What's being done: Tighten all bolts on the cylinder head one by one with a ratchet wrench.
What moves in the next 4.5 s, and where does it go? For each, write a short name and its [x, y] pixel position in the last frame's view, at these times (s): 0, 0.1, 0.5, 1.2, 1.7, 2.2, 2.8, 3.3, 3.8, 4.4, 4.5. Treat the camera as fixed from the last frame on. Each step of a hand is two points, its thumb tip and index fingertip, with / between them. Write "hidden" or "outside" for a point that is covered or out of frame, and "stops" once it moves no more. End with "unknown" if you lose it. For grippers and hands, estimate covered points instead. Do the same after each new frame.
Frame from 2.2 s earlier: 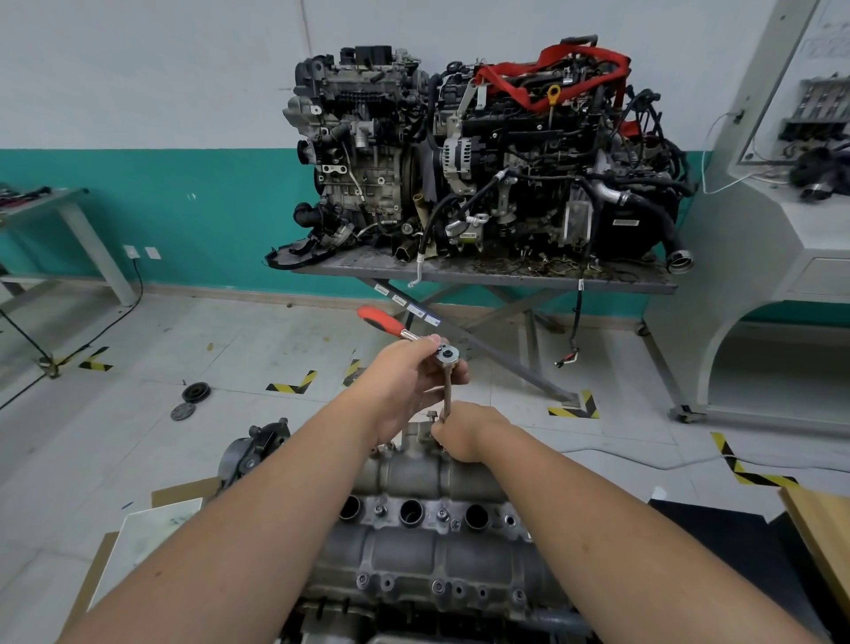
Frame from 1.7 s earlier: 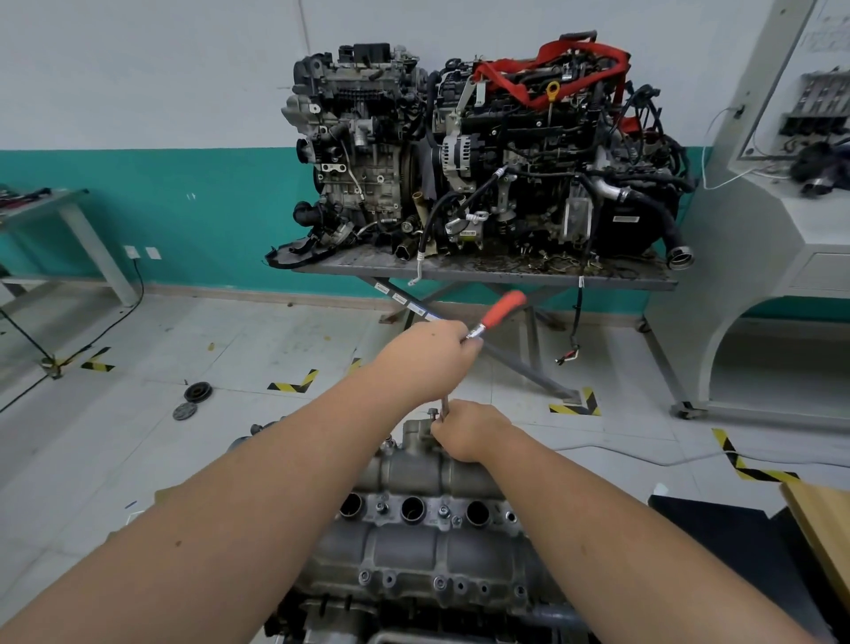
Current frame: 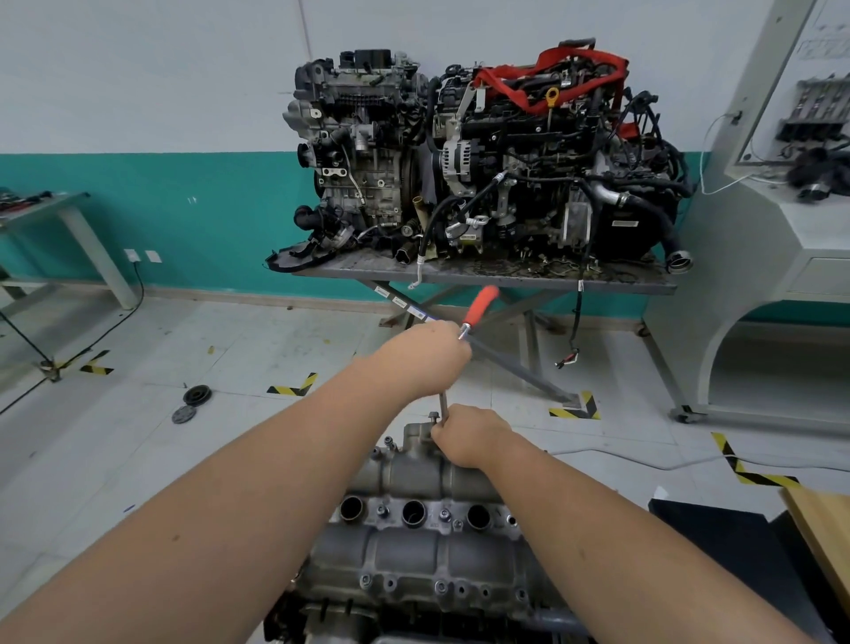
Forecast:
red-handled ratchet wrench with extension: [465, 329] [486, 346] [463, 396] [423, 344] [421, 339] [419, 336] [427, 336] [422, 265] [391, 306] [361, 334] [362, 333]
left hand: [458, 336]/[449, 358] [474, 346]/[458, 355] [488, 381]/[468, 343] [434, 334]/[449, 360] [433, 332]/[451, 358] [434, 336]/[448, 349] [436, 337]/[452, 354] [430, 264]/[452, 284] [395, 310]/[399, 304] [359, 344]/[368, 334] [359, 343]/[369, 333]
right hand: [439, 423]/[446, 431] [441, 424]/[446, 434] [454, 408]/[454, 416] [440, 421]/[446, 430] [440, 445]/[455, 445] [444, 440]/[452, 450] [443, 437]/[448, 447] [429, 388]/[439, 400] [398, 413]/[407, 432] [380, 424]/[390, 437] [380, 424]/[391, 438]

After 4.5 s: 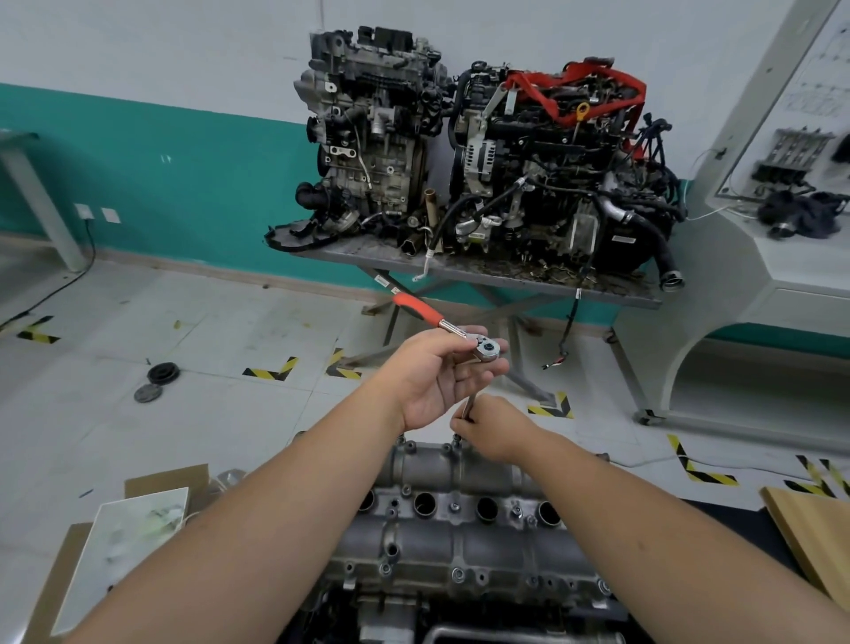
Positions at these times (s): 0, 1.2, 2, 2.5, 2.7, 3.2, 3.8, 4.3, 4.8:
red-handled ratchet wrench with extension: [460, 333] [517, 344] [447, 353] [510, 331] [521, 345] [489, 381] [454, 322] [468, 386] [428, 366]
left hand: [474, 344]/[484, 335] [508, 342]/[495, 354] [472, 324]/[506, 333] [465, 366]/[482, 377] [456, 443]/[451, 438] [454, 435]/[445, 444] [458, 430]/[450, 444] [442, 444]/[445, 440] [454, 436]/[451, 435]
right hand: [458, 422]/[476, 437] [459, 424]/[473, 437] [500, 365]/[479, 354] [465, 324]/[465, 332] [481, 319]/[468, 333] [468, 340]/[459, 323] [459, 333]/[450, 349] [450, 341]/[443, 326] [443, 359]/[444, 343]

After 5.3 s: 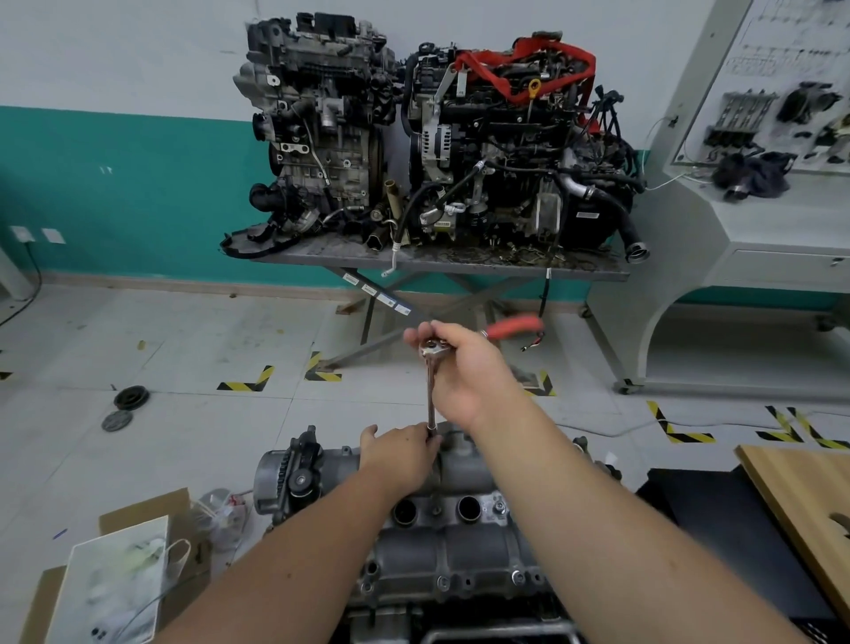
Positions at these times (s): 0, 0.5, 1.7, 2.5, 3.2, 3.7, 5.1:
red-handled ratchet wrench with extension: [478, 336] [392, 351] [396, 360] [491, 347] [392, 344] [492, 345] [486, 353]
right hand: [428, 326]/[428, 328] [405, 352]/[418, 341] [431, 354]/[423, 345] [448, 323]/[464, 331] [400, 344]/[419, 342] [439, 326]/[450, 328] [445, 329]/[452, 335]

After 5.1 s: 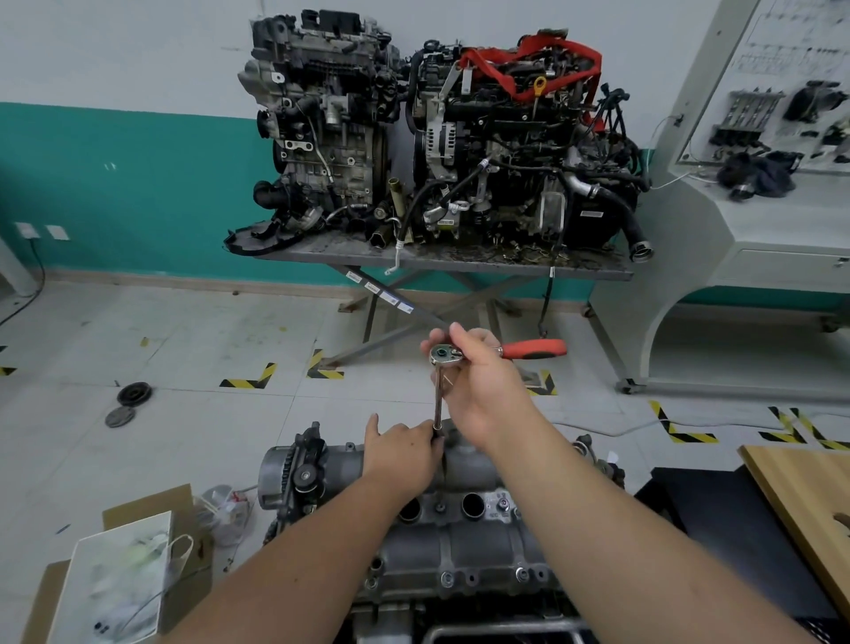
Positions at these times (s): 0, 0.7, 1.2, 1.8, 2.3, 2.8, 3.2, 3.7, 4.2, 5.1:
red-handled ratchet wrench with extension: [491, 351] [398, 346] [496, 349] [401, 362] [422, 326] [472, 375] [403, 356] [408, 334] [437, 324] [387, 350]
right hand: [451, 325]/[459, 331] [405, 342]/[413, 337] [459, 320]/[459, 327] [406, 360]/[414, 322] [427, 332]/[424, 356] [428, 338]/[412, 327] [408, 358]/[424, 336] [422, 332]/[435, 348] [410, 340]/[414, 341] [404, 348]/[400, 332]

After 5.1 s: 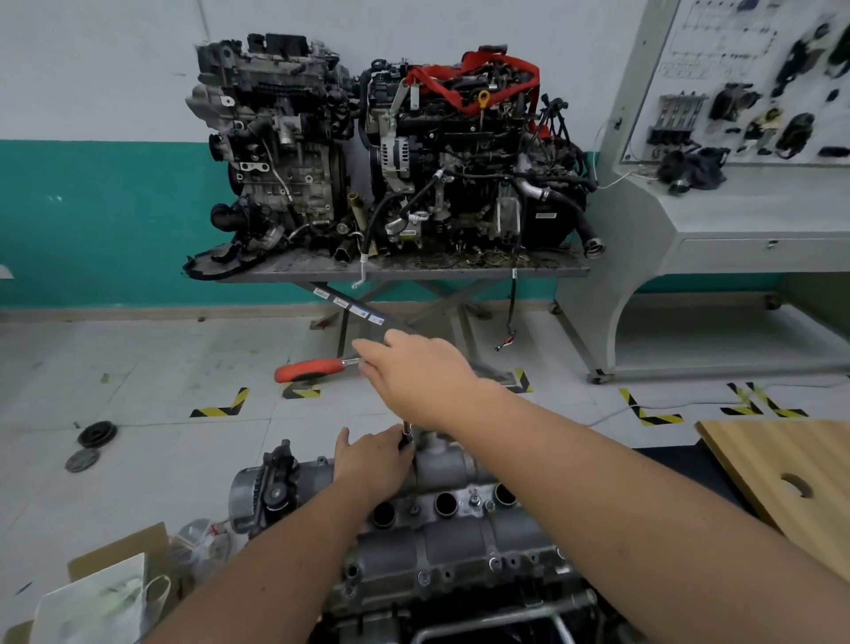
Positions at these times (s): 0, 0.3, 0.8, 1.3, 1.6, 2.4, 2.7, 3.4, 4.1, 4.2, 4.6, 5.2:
red-handled ratchet wrench with extension: [349, 361] [385, 336] [387, 396] [350, 369] [355, 346] [366, 382] [363, 377] [446, 349] [356, 367] [356, 364] [377, 341] [390, 402]
right hand: [361, 357]/[358, 342] [370, 352]/[363, 359] [392, 367]/[374, 349] [353, 366]/[361, 350] [365, 340]/[377, 360] [391, 367]/[379, 358] [360, 380]/[362, 340] [388, 335]/[394, 331] [354, 362]/[368, 341] [356, 359]/[369, 344] [366, 355]/[359, 358] [395, 374]/[374, 365]

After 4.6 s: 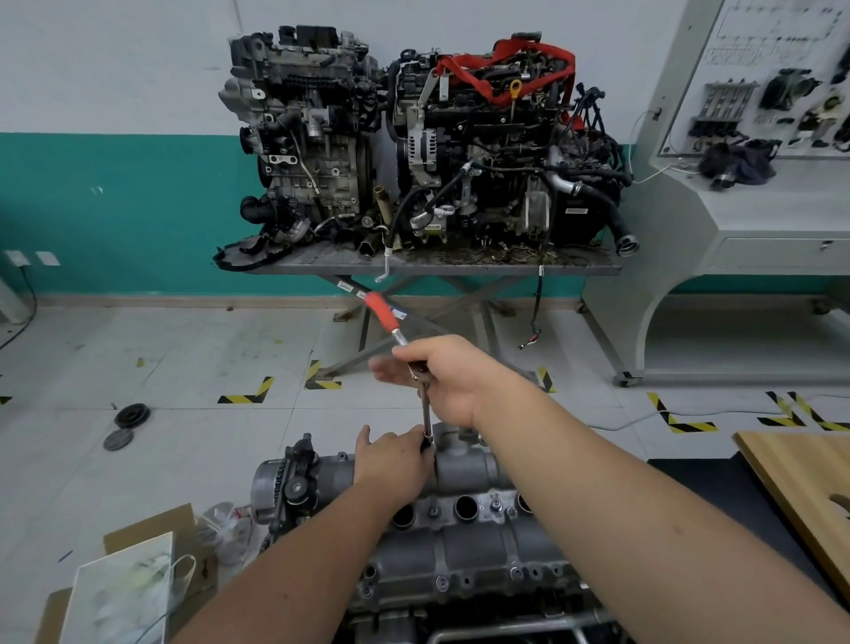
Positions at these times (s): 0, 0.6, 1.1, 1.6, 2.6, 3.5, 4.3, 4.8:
red-handled ratchet wrench with extension: [401, 339] [412, 401] [378, 370] [442, 328] [456, 374] [477, 360] [432, 322] [367, 378]
right hand: [390, 353]/[382, 356] [419, 374]/[397, 364] [379, 367]/[381, 343] [414, 335]/[413, 336] [408, 361]/[407, 315] [437, 329]/[407, 349] [409, 332]/[407, 330] [349, 384]/[372, 392]

